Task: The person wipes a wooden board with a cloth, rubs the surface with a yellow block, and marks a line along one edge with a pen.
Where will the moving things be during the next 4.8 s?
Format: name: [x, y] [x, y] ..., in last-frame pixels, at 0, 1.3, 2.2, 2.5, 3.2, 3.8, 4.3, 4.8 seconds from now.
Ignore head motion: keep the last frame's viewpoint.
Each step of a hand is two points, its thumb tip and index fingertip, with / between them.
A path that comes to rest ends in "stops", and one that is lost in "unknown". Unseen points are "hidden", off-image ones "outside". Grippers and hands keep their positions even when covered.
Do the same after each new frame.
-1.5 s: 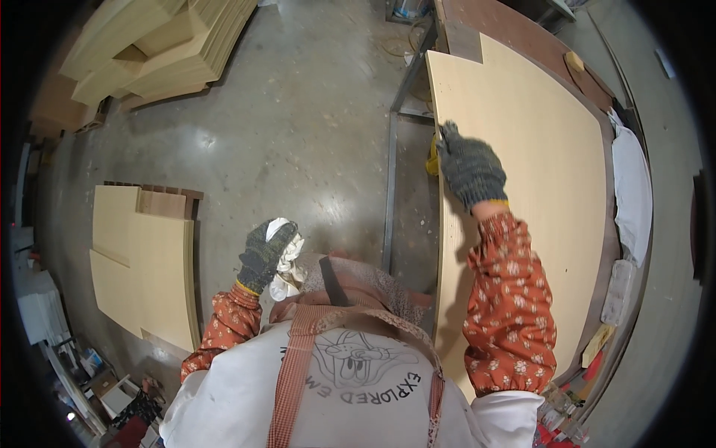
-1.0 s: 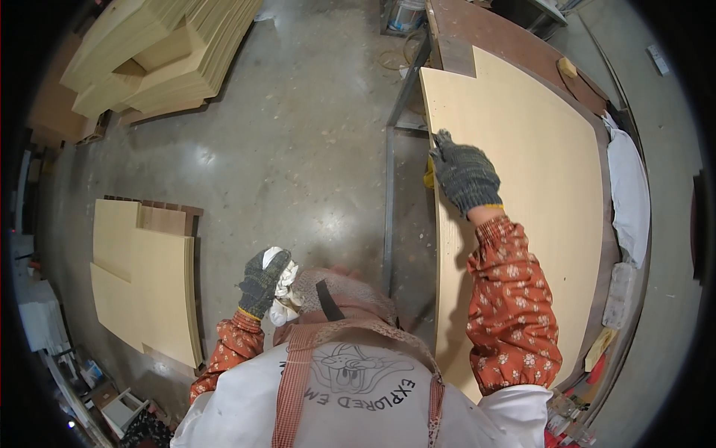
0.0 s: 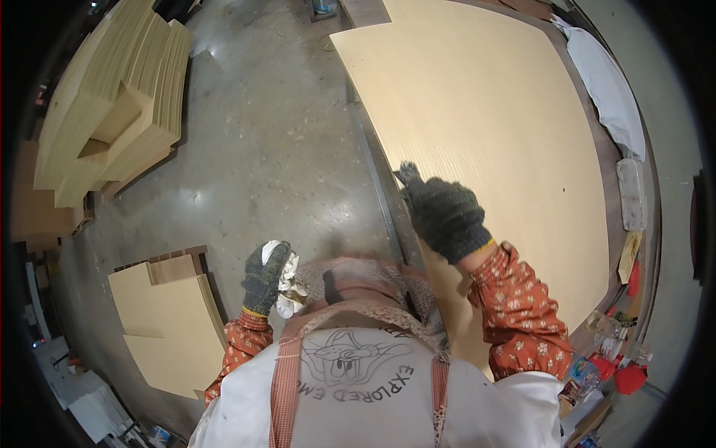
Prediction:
crumpled white cloth: [288, 280] [294, 287] [302, 275] [300, 280] [293, 280] [292, 283] [304, 286] [294, 283]
small thin metal blade: [397, 178] [385, 183] [419, 266] [412, 253] [404, 219] [402, 221] [380, 174] [369, 128]
left hand: [283, 251]/[285, 247] [293, 261]/[297, 253] [296, 244]/[295, 234] [292, 252]/[292, 239] [285, 251]/[286, 243] [286, 256]/[284, 245] [302, 257]/[300, 247] [290, 257]/[288, 248]
right hand: [410, 194]/[411, 177] [399, 197]/[408, 181] [429, 286]/[429, 265] [417, 272]/[417, 259] [419, 245]/[422, 229] [417, 235]/[422, 232] [396, 196]/[397, 179] [382, 141]/[383, 130]

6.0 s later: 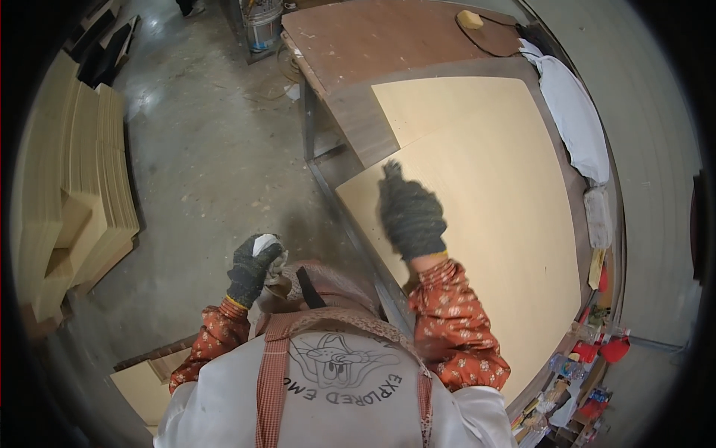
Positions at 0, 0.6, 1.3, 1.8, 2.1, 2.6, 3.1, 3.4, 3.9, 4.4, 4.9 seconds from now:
crumpled white cloth: [273, 264] [278, 257] [404, 343] [368, 336] [362, 327] outside [477, 406] [513, 408] [526, 420] [519, 423] [407, 438]
small thin metal blade: hidden hidden hidden hidden hidden hidden outside outside outside outside [575, 411]
left hand: [277, 248]/[274, 240] [279, 238]/[276, 228] [429, 340]/[432, 316] [397, 322]/[402, 303] [384, 305]/[391, 282] outside [470, 409]/[491, 404] [489, 420]/[507, 425] [511, 441]/[515, 443] [505, 440]/[516, 441] [421, 433]/[408, 426]
right hand: [388, 180]/[396, 174] [441, 137]/[445, 138] [534, 281]/[539, 266] [552, 290]/[549, 291] [520, 351]/[517, 337] outside/[503, 446] outside outside outside outside [557, 422]/[569, 416]

